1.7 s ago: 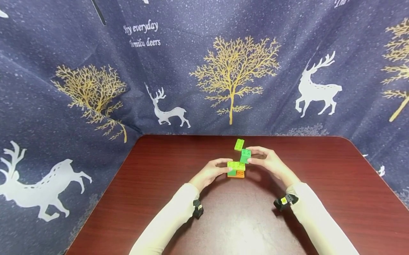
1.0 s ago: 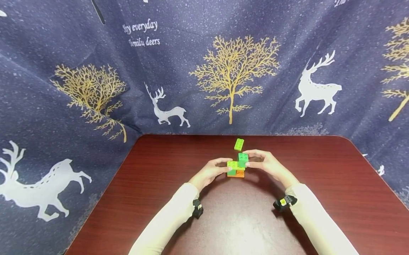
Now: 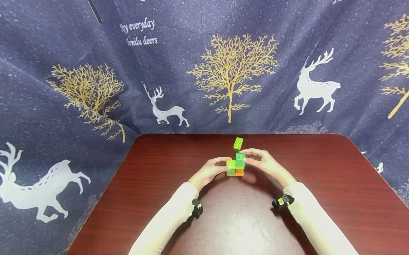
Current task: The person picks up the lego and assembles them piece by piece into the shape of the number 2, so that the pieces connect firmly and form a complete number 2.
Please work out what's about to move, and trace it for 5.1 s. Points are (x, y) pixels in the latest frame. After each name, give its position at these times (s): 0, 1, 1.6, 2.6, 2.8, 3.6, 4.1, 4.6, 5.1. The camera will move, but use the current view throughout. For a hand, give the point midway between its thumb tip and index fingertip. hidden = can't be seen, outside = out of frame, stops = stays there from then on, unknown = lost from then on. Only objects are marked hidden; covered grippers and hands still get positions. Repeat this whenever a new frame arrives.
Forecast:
right hand: (241, 157) (241, 158) (240, 158) (240, 159) (240, 159) (242, 154) (245, 144) (246, 139) (242, 141)

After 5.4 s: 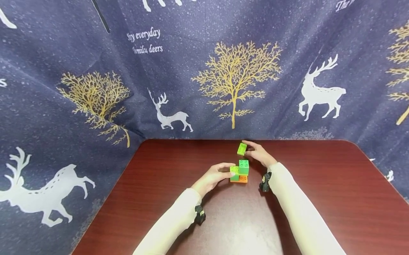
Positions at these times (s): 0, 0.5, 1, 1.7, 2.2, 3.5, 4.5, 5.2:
lime green flat lego brick: (242, 149) (242, 149) (242, 152) (240, 154) (242, 151) (249, 150) (252, 154) (250, 156)
right hand: (244, 148) (241, 149) (239, 152) (243, 154) (245, 151) (253, 151) (256, 155) (254, 157)

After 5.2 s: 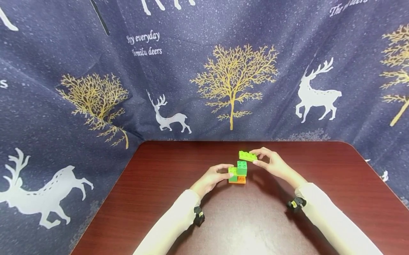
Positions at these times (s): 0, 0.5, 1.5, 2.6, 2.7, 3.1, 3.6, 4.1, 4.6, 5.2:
lime green flat lego brick: (248, 157) (241, 159) (238, 162) stops
right hand: (252, 158) (245, 160) (243, 165) stops

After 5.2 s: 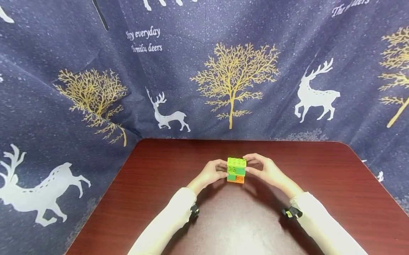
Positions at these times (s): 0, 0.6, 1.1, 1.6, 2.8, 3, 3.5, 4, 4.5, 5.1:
right hand: (244, 164) (245, 163) (245, 159) (243, 155) (243, 159) stops

